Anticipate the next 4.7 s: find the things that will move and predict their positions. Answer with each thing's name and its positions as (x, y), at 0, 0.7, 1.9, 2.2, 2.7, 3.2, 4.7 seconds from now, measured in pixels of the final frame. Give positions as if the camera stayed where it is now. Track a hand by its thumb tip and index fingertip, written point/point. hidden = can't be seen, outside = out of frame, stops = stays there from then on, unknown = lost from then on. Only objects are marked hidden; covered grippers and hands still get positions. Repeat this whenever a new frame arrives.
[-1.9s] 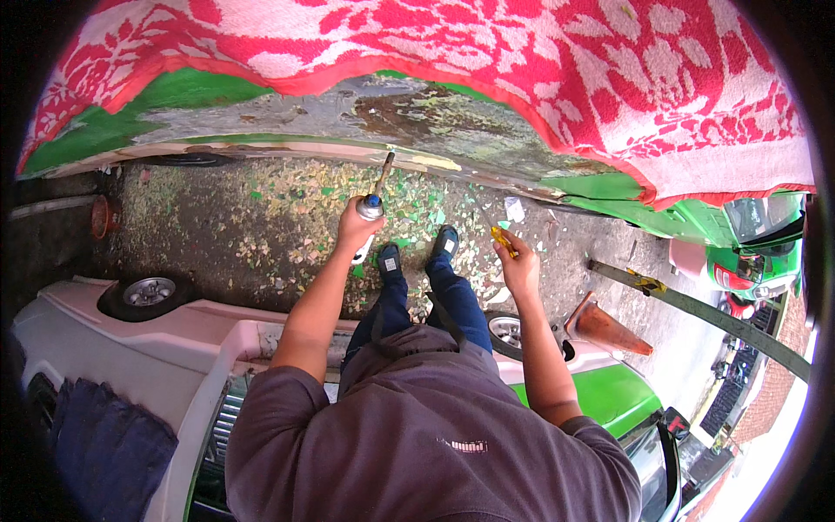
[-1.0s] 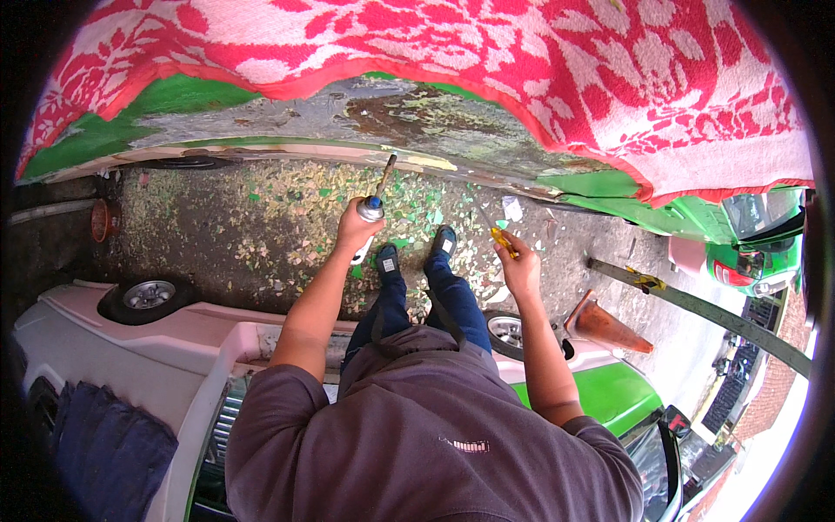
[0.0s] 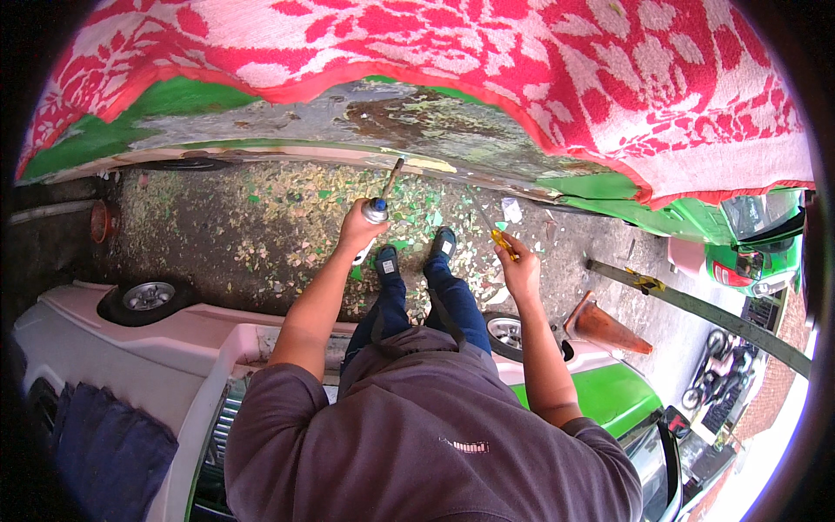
yellow-handled scraper: (496, 234) (496, 233) (488, 250) (491, 249) (491, 247) (493, 244) (495, 240)
right hand: (498, 247)/(505, 234) (497, 247)/(505, 233) (488, 263)/(496, 250) (491, 262)/(498, 249) (491, 261)/(499, 249) (493, 256)/(500, 244) (496, 254)/(503, 242)

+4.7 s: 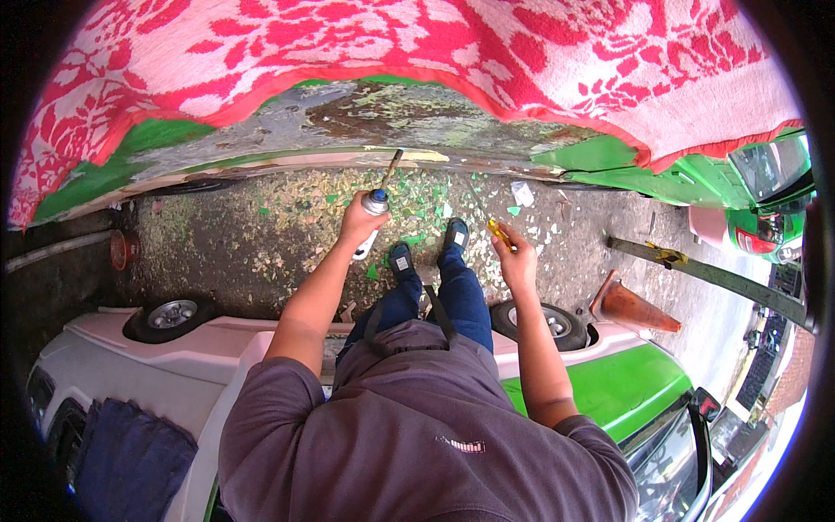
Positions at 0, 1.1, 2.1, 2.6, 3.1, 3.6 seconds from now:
right hand: (494, 238)/(502, 226) (507, 236)/(513, 223) (502, 238)/(509, 226) (489, 245)/(499, 230) (486, 229)/(493, 214) (482, 226)/(490, 213)

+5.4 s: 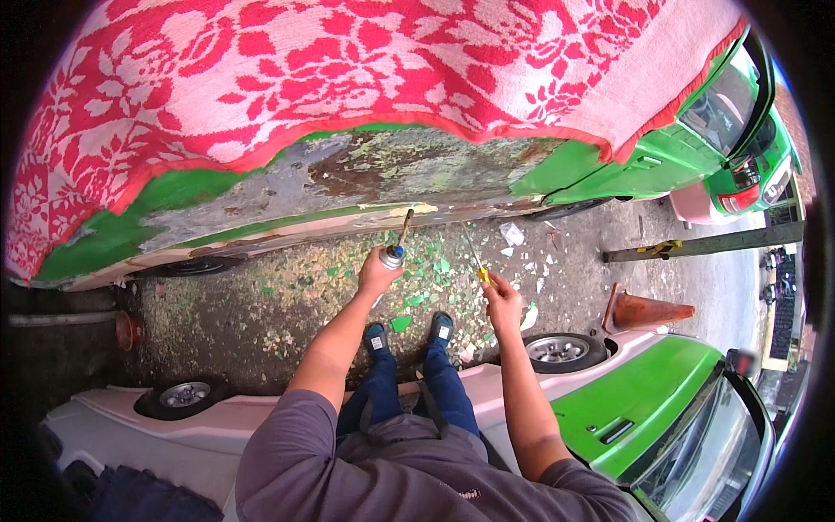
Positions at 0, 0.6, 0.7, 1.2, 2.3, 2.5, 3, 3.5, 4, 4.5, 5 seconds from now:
yellow-handled scraper: (481, 270) (489, 260) (487, 259) (490, 254) (491, 255) (491, 255) (489, 256) (485, 254) stops
right hand: (484, 284)/(489, 276) (490, 274)/(495, 265) (490, 273)/(494, 264) (492, 269)/(496, 260) (495, 269)/(498, 259) (494, 269)/(498, 259) (492, 271)/(496, 261) (489, 270)/(494, 262) (490, 271)/(495, 262) (488, 270)/(492, 261) (484, 269)/(487, 259)

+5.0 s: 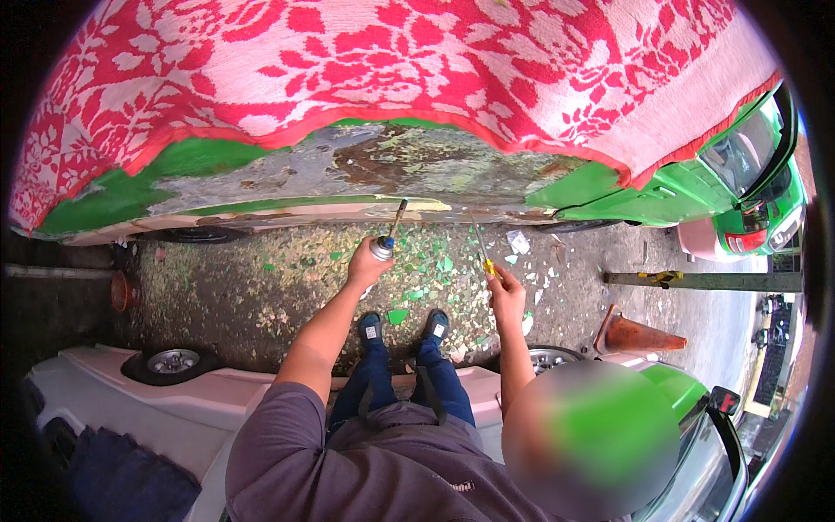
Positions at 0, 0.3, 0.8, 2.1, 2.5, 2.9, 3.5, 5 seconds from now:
gas canister blowtorch: (382, 249) (374, 252) (354, 262) (343, 262) (345, 269) (351, 267) (350, 268) (326, 276)
yellow-handled scraper: (488, 262) (477, 256) (448, 227) (442, 222) (447, 218) (434, 217) (445, 220) (445, 228)
left hand: (393, 261)/(376, 241) (386, 264)/(369, 243) (368, 273)/(348, 251) (353, 278)/(339, 251) (360, 280)/(343, 256) (365, 280)/(348, 260) (364, 282)/(347, 258) (341, 282)/(321, 264)
right hand: (488, 278)/(493, 268) (475, 267)/(482, 254) (454, 242)/(454, 227) (447, 233)/(447, 226) (452, 226)/(455, 224) (440, 221)/(442, 219) (451, 228)/(451, 221) (447, 243)/(450, 226)

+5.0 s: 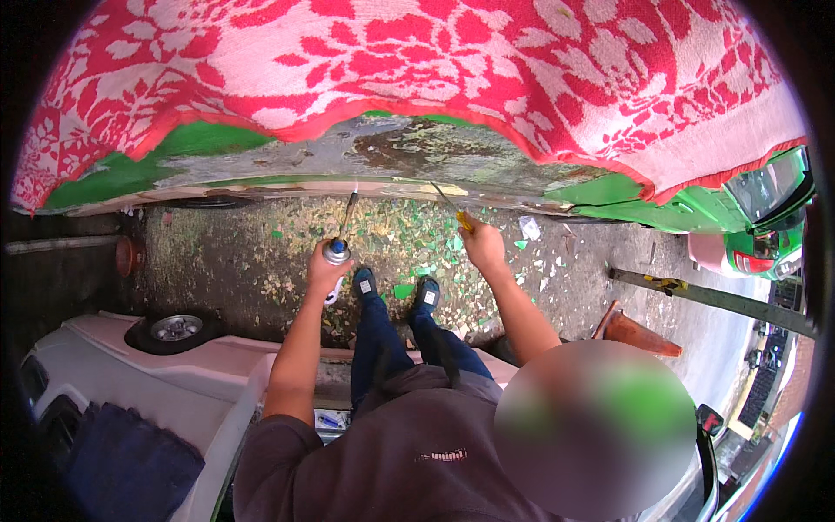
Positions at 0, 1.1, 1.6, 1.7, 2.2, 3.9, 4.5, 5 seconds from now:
gas canister blowtorch: (337, 253) (342, 252) (349, 247) (351, 244) (357, 247) (358, 250) (359, 243) (376, 247)
yellow-handled scraper: (461, 215) (473, 209) (476, 206) (472, 207) (478, 209) (484, 216) (483, 209) (481, 209)
left hand: (351, 260)/(332, 241) (358, 258)/(339, 239) (363, 258)/(344, 237) (362, 256)/(344, 236) (369, 257)/(350, 235) (372, 262)/(354, 240) (373, 260)/(355, 237) (387, 261)/(370, 236)
right hand: (462, 230)/(466, 214) (473, 220)/(473, 212) (477, 215)/(477, 209) (475, 216)/(475, 210) (484, 214)/(485, 210) (489, 222)/(490, 218) (489, 219)/(489, 217) (489, 213)/(490, 211)

